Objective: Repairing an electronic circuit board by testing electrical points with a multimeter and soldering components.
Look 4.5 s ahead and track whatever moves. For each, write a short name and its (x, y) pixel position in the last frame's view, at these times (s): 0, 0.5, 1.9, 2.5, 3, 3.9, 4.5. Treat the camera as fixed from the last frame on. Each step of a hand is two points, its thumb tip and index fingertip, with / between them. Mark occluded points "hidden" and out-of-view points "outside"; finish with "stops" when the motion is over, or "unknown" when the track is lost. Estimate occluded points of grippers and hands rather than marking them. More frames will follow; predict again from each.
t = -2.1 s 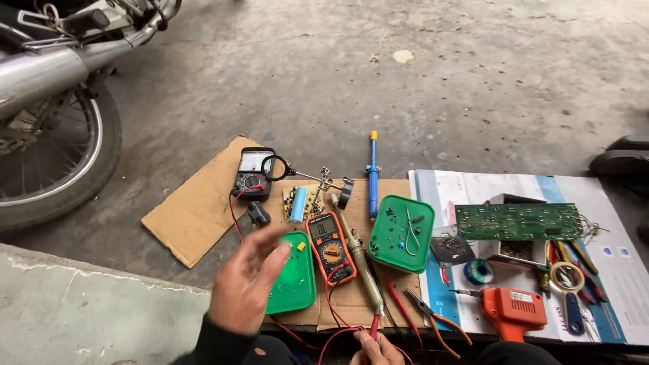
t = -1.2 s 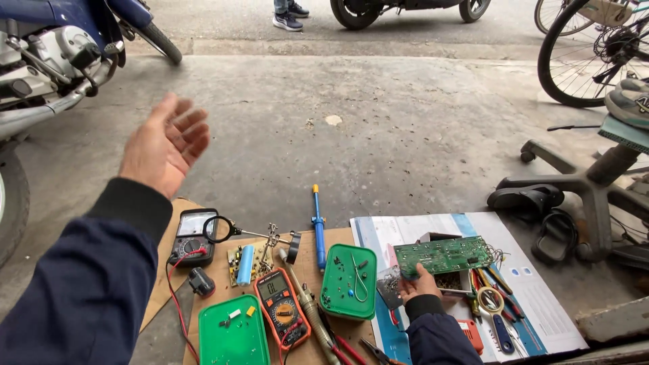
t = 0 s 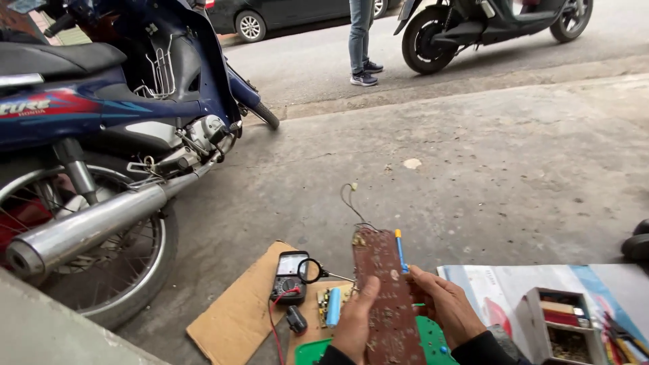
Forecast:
long green and brown circuit board: (386, 299) (390, 275) (396, 298) (394, 298) (395, 299) (399, 301) (403, 301)
left hand: (374, 277)/(392, 282) (386, 280)/(388, 269) (377, 284)/(387, 288) (378, 284)/(387, 282) (379, 286)/(388, 285) (381, 291)/(381, 285) (377, 297)/(385, 280)
right hand: (412, 268)/(403, 281) (399, 276)/(389, 279) (396, 284)/(388, 292) (396, 285)/(387, 292) (396, 284)/(393, 299) (398, 284)/(390, 292) (401, 283)/(396, 297)

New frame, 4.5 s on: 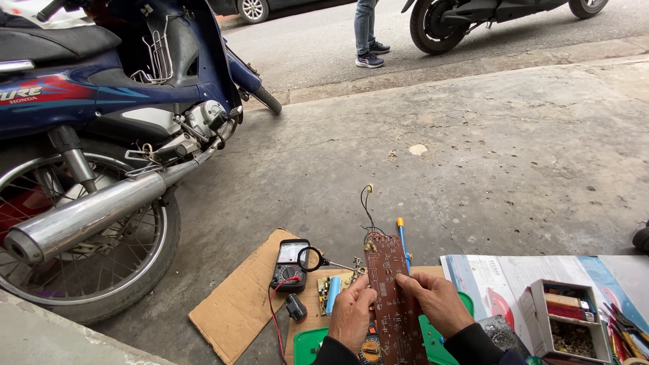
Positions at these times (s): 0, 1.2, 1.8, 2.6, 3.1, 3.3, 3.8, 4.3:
long green and brown circuit board: (393, 301) (390, 306) (388, 307) (375, 286) (388, 335) (394, 363) outside outside
left hand: (373, 290)/(383, 272) (368, 285)/(385, 275) (365, 283)/(358, 261) (374, 279)/(375, 279) (364, 298)/(356, 304) (369, 325)/(377, 312) (376, 364)/(380, 351) outside/(387, 356)
right hand: (399, 275)/(393, 289) (397, 276)/(409, 299) (399, 279)/(390, 286) (371, 298)/(377, 284) (505, 344)/(496, 332) outside unknown

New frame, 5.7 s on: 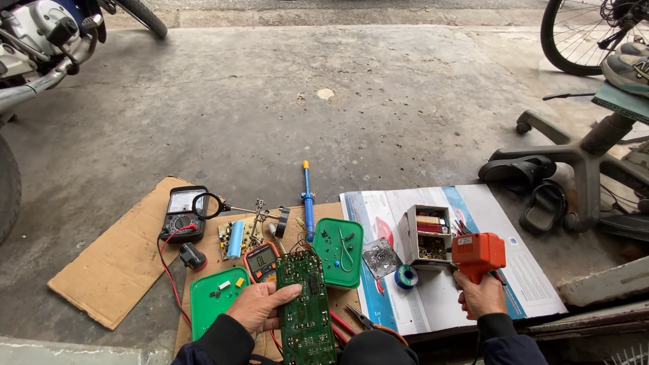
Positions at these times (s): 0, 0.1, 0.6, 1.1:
orange soldering gun: (478, 254) (476, 254) (475, 256) (462, 311)
left hand: (299, 287)/(299, 293) (299, 286)/(301, 292) (300, 289)/(299, 291) (287, 292)/(283, 299)
right hand: (458, 274)/(462, 287) (458, 274)/(462, 287) (456, 277)/(461, 292) (404, 337)/(402, 344)

